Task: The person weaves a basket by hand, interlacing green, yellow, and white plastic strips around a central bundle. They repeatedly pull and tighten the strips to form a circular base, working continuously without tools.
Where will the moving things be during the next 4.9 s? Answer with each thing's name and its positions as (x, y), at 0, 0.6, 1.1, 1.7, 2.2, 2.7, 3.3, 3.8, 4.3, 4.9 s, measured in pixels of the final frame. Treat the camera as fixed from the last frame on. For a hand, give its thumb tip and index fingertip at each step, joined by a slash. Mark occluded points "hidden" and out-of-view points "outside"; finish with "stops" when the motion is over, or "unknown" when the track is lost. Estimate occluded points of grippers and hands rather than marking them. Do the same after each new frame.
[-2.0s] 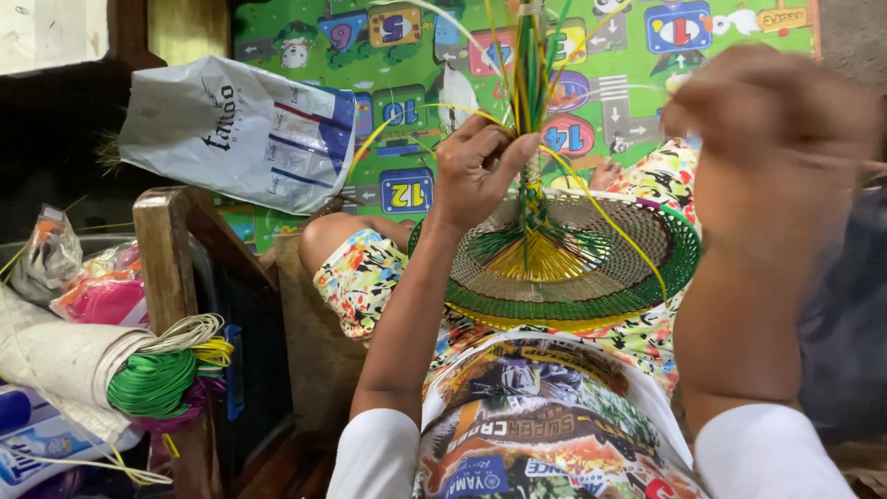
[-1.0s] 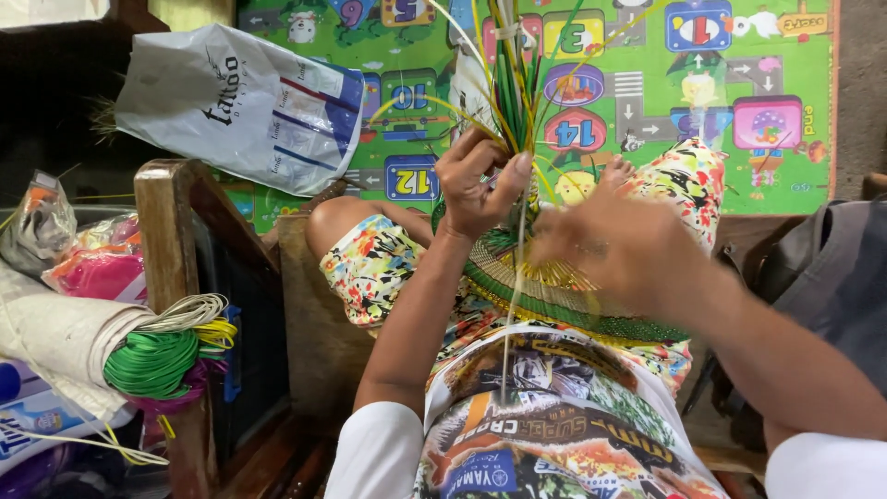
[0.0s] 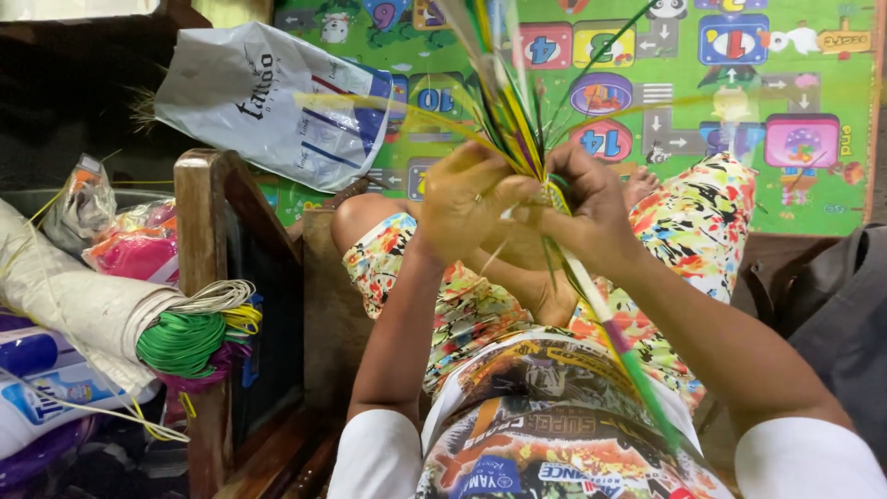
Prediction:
round woven green, yellow and white piece with strip bundle: (571, 263) (556, 260) (542, 264) (556, 304) (546, 280) (541, 269) (535, 217) (561, 229) (560, 226) (548, 235)
left hand: (531, 176)/(522, 181) (521, 195)/(505, 212) (478, 192)/(486, 212) (473, 190)/(479, 225) (504, 203)/(488, 223) (489, 186)/(486, 215) (530, 97)/(523, 119) (555, 121)/(560, 125) (548, 123)/(555, 123) (532, 116)/(537, 134)
right hand: (514, 210)/(542, 185) (532, 183)/(546, 120) (492, 175)/(500, 180) (485, 241)/(483, 262) (520, 207)/(526, 226) (503, 240)/(484, 216) (524, 127)/(551, 137) (536, 181)/(579, 111) (532, 76)/(540, 51) (537, 189)/(523, 200)

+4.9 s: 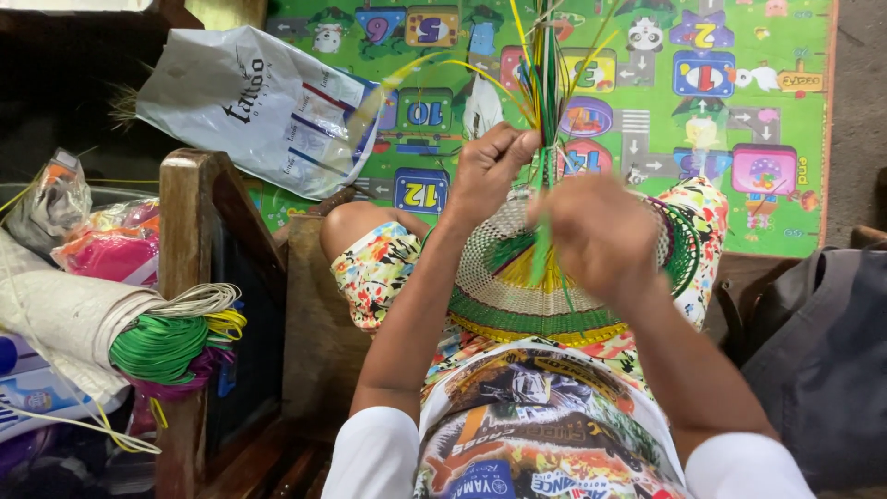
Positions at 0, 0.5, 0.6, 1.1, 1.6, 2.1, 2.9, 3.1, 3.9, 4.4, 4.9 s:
round woven green, yellow and white piece with strip bundle: (543, 252) (556, 253) (557, 251) (557, 255) (569, 268) (566, 271) (554, 286) (562, 284) (561, 291) (560, 266) (542, 253)
left hand: (532, 136)/(534, 153) (553, 152)/(546, 166) (561, 165)/(553, 164) (554, 150)/(527, 181) (575, 179)/(566, 171) (567, 193)/(548, 192) (549, 184)/(524, 201) (540, 192)/(534, 208) (539, 189)/(512, 223) (520, 133)/(508, 147) (543, 146)/(529, 176)
right hand: (541, 208)/(526, 217) (564, 151)/(557, 154) (565, 116)/(567, 122) (580, 141)/(582, 151) (597, 181)/(592, 198) (601, 148)/(591, 173) (570, 251)/(563, 238) (553, 225)/(552, 217) (628, 198)/(625, 183) (511, 142)/(535, 177) (527, 194)/(569, 137)

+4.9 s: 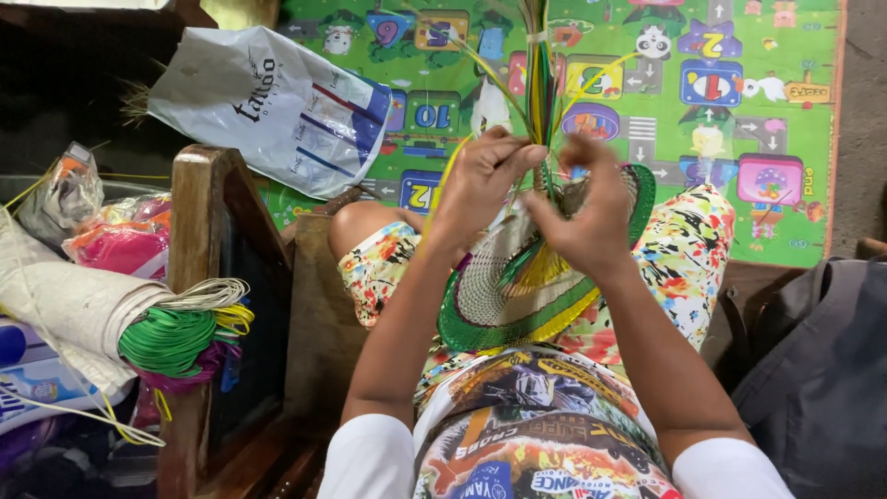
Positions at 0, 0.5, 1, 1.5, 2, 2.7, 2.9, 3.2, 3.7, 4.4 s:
round woven green, yellow and white piece with strip bundle: (543, 255) (535, 261) (538, 265) (525, 260) (535, 263) (532, 266) (532, 255) (531, 263) (561, 275) (575, 273)
left hand: (546, 149)/(532, 179) (528, 158)/(534, 164) (528, 166)/(535, 172) (523, 168)/(525, 177) (527, 178)/(524, 182) (507, 164)/(500, 191) (530, 180)/(500, 193) (509, 177)/(497, 194) (541, 193)/(538, 207) (584, 201)/(567, 196)
right hand: (529, 197)/(572, 141) (529, 198)/(535, 196) (527, 195)/(527, 185) (509, 248)/(513, 242) (531, 207)/(540, 213) (500, 211)/(506, 212) (509, 298)/(508, 287) (511, 218)/(527, 206) (554, 217)/(560, 231) (620, 179)/(605, 200)

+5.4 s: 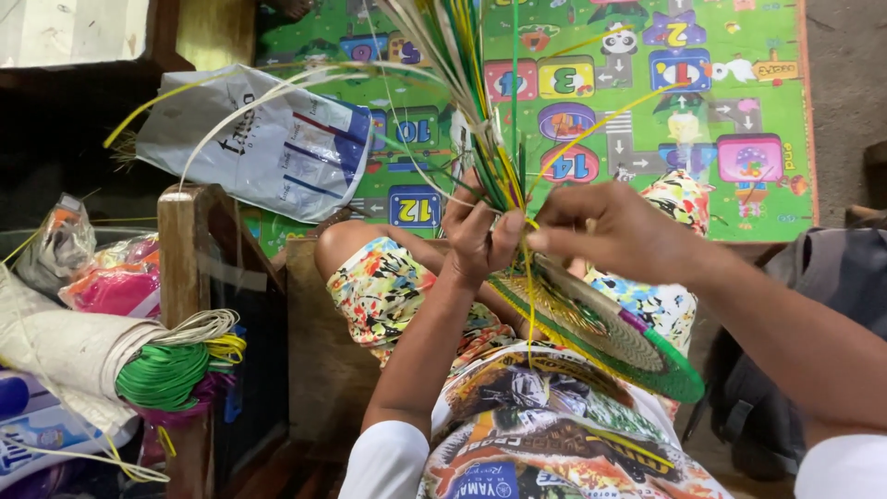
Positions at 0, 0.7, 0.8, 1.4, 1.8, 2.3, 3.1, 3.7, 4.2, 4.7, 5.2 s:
round woven green, yellow and white piece with strip bundle: (552, 288) (523, 281) (529, 284) (505, 262) (511, 256) (500, 258) (500, 265) (518, 261) (540, 274) (527, 279) (535, 279)
left hand: (517, 213)/(519, 208) (480, 207)/(459, 211) (468, 188)/(443, 184) (501, 162)/(489, 178) (494, 161)/(489, 180) (483, 171)/(480, 186) (488, 161)/(475, 188) (523, 195)/(496, 194) (525, 199)/(534, 190) (515, 201)/(497, 205) (500, 219)/(488, 221)
right hand: (535, 240)/(534, 248) (471, 238)/(480, 239) (458, 205)/(468, 216) (493, 187)/(515, 198) (492, 162)/(511, 120) (501, 217)/(488, 216) (484, 228)/(490, 232) (523, 158)/(523, 169) (573, 205)/(566, 199) (555, 279)/(529, 265) (600, 177)/(576, 216)

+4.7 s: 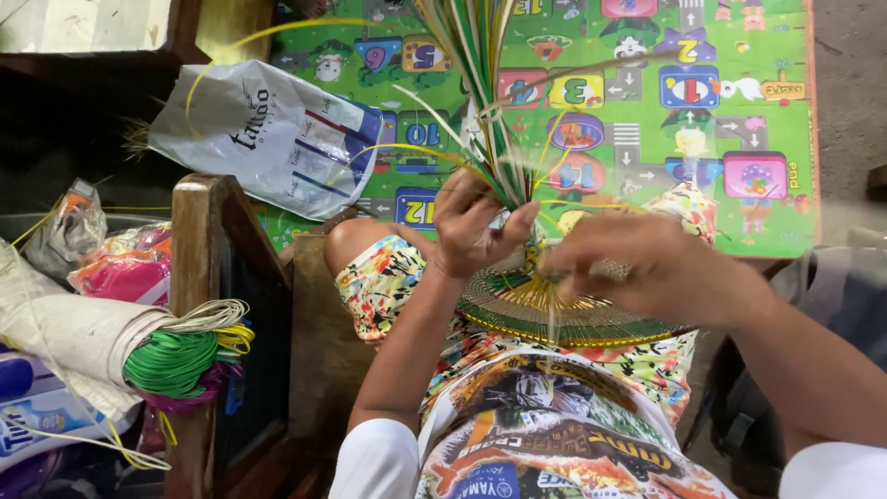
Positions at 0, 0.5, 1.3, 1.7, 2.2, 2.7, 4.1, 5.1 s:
round woven green, yellow and white piece with strip bundle: (541, 284) (549, 285) (558, 310) (535, 299) (520, 294) (522, 286) (550, 260) (555, 261)
left hand: (533, 207)/(514, 210) (517, 224)/(504, 226) (494, 221)/(482, 228) (464, 219)/(460, 239) (466, 214)/(450, 229) (459, 212)/(448, 233) (561, 153)/(554, 162) (555, 180)/(547, 173)
right hand: (570, 285)/(546, 269) (626, 184)/(598, 223) (493, 240)/(499, 232) (458, 220)/(470, 192) (482, 259)/(495, 232) (475, 230)/(474, 182) (534, 188)/(565, 169) (557, 171)/(547, 170)

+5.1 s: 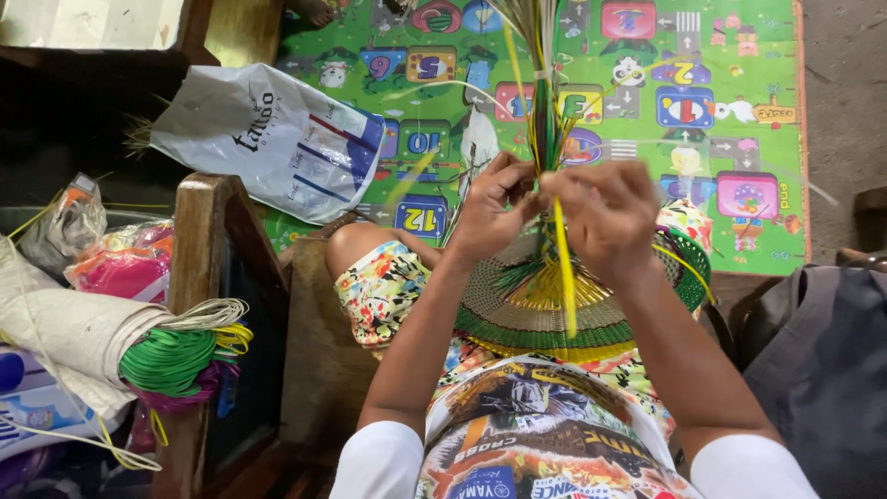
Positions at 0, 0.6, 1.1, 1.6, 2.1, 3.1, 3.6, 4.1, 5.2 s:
round woven green, yellow and white piece with strip bundle: (552, 272) (553, 274) (562, 281) (544, 284) (522, 264) (557, 246) (555, 245) (581, 235) (555, 236)
left hand: (554, 192)/(546, 185) (547, 178)/(530, 189) (558, 192)/(541, 201) (532, 183)/(505, 216) (490, 177)/(475, 174) (546, 138)/(526, 143) (540, 143)/(523, 153) (548, 127)/(537, 167) (512, 173)/(507, 191)
right hand: (556, 184)/(546, 183) (556, 229)/(575, 217) (557, 216)/(566, 223) (616, 162)/(625, 120) (454, 214)/(455, 173) (518, 181)/(529, 166) (512, 183)/(517, 171) (530, 186)/(526, 179) (501, 137)/(491, 131)

